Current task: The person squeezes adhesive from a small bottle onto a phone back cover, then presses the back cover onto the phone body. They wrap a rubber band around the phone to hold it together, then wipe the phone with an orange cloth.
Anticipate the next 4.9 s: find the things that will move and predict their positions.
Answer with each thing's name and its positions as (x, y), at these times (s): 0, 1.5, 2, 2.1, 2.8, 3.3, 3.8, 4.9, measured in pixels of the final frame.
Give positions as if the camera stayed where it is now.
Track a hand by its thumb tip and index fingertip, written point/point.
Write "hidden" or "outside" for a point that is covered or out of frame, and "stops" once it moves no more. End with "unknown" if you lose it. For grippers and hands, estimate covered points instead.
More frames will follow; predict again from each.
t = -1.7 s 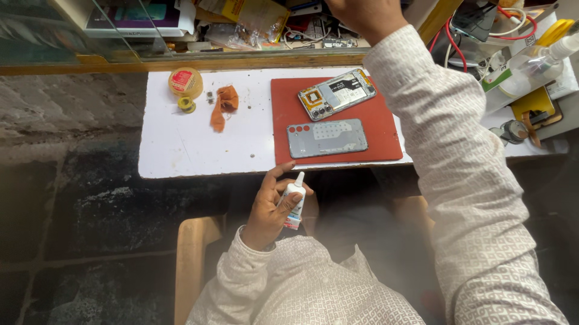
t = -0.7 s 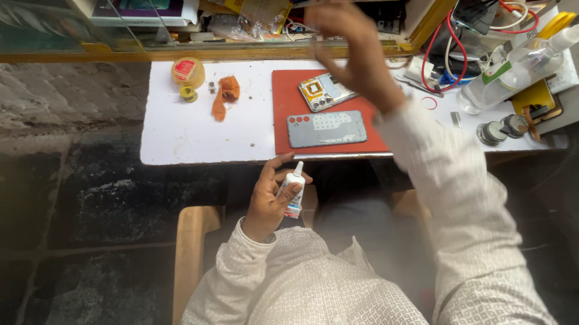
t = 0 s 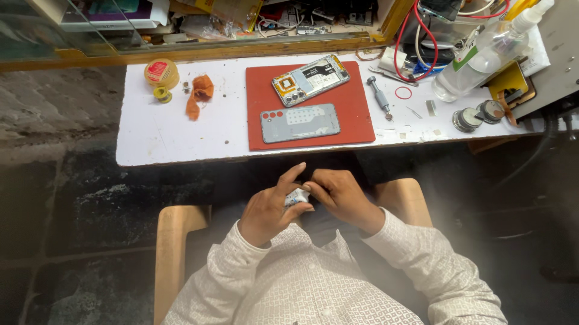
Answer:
white adhesive tube: (297, 196) (431, 99) (426, 95) stops
iridescent phone back cover: (299, 123) (299, 123) (299, 123) (299, 123) (302, 119) (302, 99) (298, 112) (314, 111)
left hand: (313, 210)/(300, 164) (268, 171)/(259, 167) (279, 143)/(261, 93) (278, 143)/(263, 93) (277, 140)/(266, 81) (267, 94)/(263, 79) (286, 116)/(263, 84) (298, 138)/(299, 105)
right hand: (305, 186)/(315, 189) (432, 101)/(446, 87) (392, 116)/(403, 96) (387, 120)/(398, 99) (353, 136)/(357, 116) (340, 129)/(345, 103) (319, 114)/(318, 83) (333, 122)/(335, 100)

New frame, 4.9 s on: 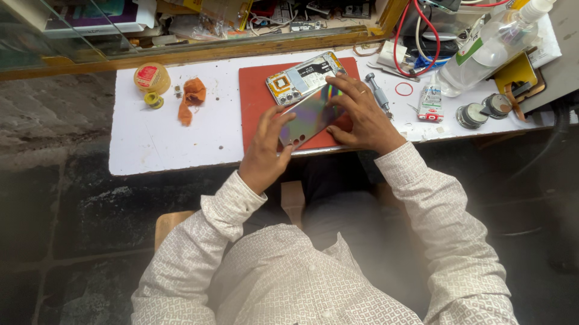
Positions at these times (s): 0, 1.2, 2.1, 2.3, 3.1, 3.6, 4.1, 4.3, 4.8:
iridescent phone back cover: (310, 116) (386, 59) (341, 90) (329, 85) (298, 110) stops
smartphone body: (304, 78) (308, 79) (300, 112) stops
left hand: (292, 148)/(292, 114) (293, 116)/(273, 65) (284, 157)/(280, 122) (286, 153)/(281, 123) (273, 140)/(257, 99) (273, 138)/(258, 101) (273, 141)/(260, 102) (274, 141)/(260, 102) (271, 134)/(263, 110)
right hand: (330, 129)/(330, 106) (379, 107)/(400, 67) (351, 130)/(356, 88) (343, 124)/(345, 82) (320, 134)/(313, 103) stops

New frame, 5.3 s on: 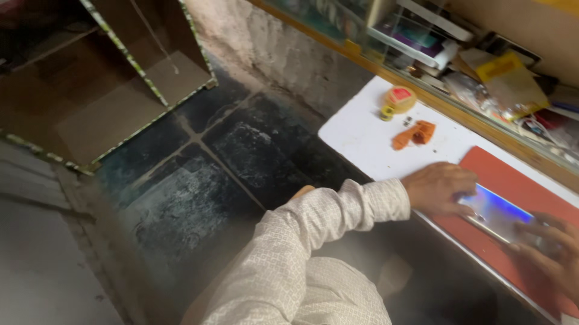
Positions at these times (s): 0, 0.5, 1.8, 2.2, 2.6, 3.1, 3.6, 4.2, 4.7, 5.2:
iridescent phone back cover: (505, 218) (513, 216) (502, 227) (511, 239) (533, 250) (529, 252) (495, 223) (488, 230) (499, 228) (497, 226)
smartphone body: (504, 220) (512, 218) (502, 227) (514, 235) (540, 247) (536, 249) (498, 220) (491, 227) (499, 225) (499, 224)
left hand: (467, 214)/(469, 193) (480, 210)/(487, 177) (468, 193)/(473, 191) (487, 220)/(493, 207) (513, 238)/(527, 231) (519, 243)/(548, 239) (485, 204)/(493, 195) (465, 218)/(473, 207) (460, 198)/(466, 195) (458, 200)/(468, 193)
right hand: (514, 246)/(518, 227) (508, 245)/(541, 204) (552, 253)/(561, 247) (542, 258)/(560, 251) (558, 272)/outside (545, 271)/(564, 260) (489, 243)/(499, 235) (518, 256)/(534, 245) (449, 192)/(460, 184) (415, 148)/(412, 141)

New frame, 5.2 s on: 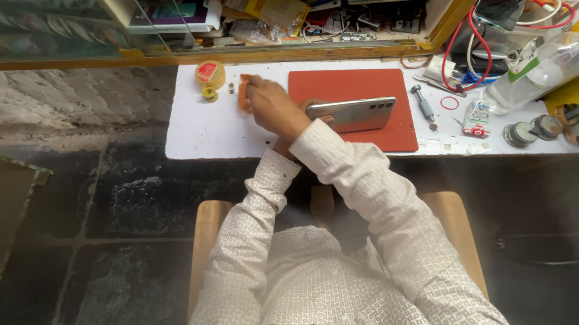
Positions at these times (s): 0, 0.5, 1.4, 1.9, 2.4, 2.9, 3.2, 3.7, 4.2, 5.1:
iridescent phone back cover: (351, 116) (348, 113) (345, 111) (342, 114) (355, 110) hidden hidden hidden (331, 96) (315, 96)
smartphone body: (351, 113) (348, 111) (345, 109) (342, 112) (354, 106) (352, 98) (351, 92) (349, 82) (330, 87) (315, 96)
orange cloth: (244, 94) (334, 106) (327, 94) (371, 87) (390, 90) (340, 92) (343, 88) (352, 96) (343, 110) (349, 123)
left hand: (316, 118)/(319, 107) (324, 116)/(325, 103) (320, 114)/(316, 91) (323, 116)/(320, 106) (334, 117)/(328, 102) (350, 107)/(342, 73) (363, 108)/(355, 75) (352, 93)/(352, 79) (335, 95)/(335, 77) (284, 96)/(281, 84)
right hand: (257, 102)/(251, 98) (344, 108)/(342, 98) (303, 142)/(325, 100) (349, 117)/(369, 90) (397, 98)/(400, 87) (360, 88)/(352, 86) (359, 90)/(350, 86) (365, 100)/(356, 93) (353, 122)/(341, 107) (366, 137)/(368, 134)

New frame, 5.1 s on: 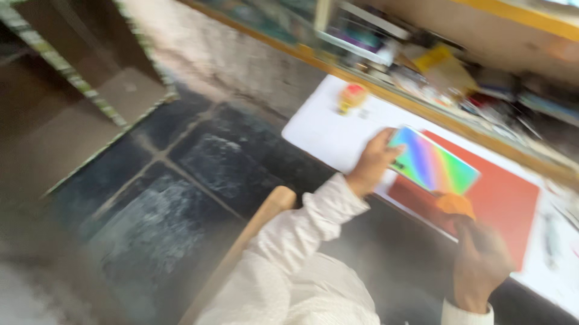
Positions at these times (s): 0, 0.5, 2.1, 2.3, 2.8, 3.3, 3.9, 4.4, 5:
iridescent phone back cover: (433, 162) (439, 191) hidden hidden hidden hidden hidden hidden hidden
smartphone body: (433, 162) (438, 193) (367, 293) (366, 291) (370, 293) (382, 295) (392, 311) (371, 292) (432, 293)
orange cloth: (455, 205) outside stops
green rubber band: hidden hidden hidden hidden hidden hidden (418, 274) (492, 270) (465, 264)
left hand: (404, 147)/(408, 136) (412, 172)/(414, 166) (386, 266)/(394, 263) (384, 263)/(393, 264) (386, 267)/(395, 267) (392, 266)/(407, 238) (400, 277)/(404, 272) (382, 271)/(390, 262) (443, 273)/(454, 268)
right hand: (461, 229)/(465, 227) (475, 237)/(508, 214) unknown

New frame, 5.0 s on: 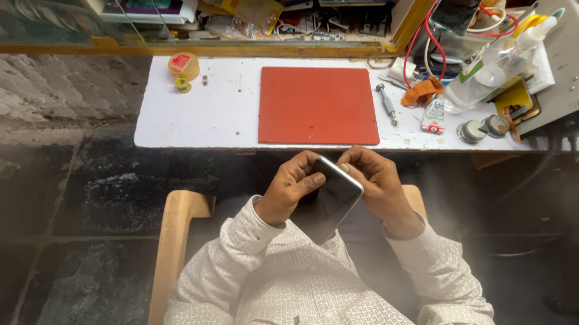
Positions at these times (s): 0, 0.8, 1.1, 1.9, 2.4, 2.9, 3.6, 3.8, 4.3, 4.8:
smartphone body: (326, 200) (291, 213) (293, 189) (306, 156) (306, 112) (315, 117) (315, 108) (311, 107) (317, 93) (329, 102)
green rubber band: (339, 161) (314, 171) (305, 146) (312, 115) (358, 115) (372, 109) (327, 89) (321, 83) (316, 62) (306, 75)
left hand: (324, 179)/(331, 169) (293, 193)/(302, 185) (299, 165)/(305, 160) (311, 129)/(318, 120) (293, 83)/(296, 70) (325, 124)/(340, 99) (319, 95)/(313, 81) (314, 85)/(308, 71) (309, 68)/(305, 49) (297, 82)/(295, 66)
right hand: (343, 168)/(340, 168) (327, 159)/(345, 167) (306, 148)/(317, 144) (334, 124)/(324, 120) (437, 137)/(424, 151) (364, 122)/(362, 89) (378, 85)/(387, 80) (346, 97)/(353, 72) (329, 85)/(330, 69) (326, 85)/(322, 90)

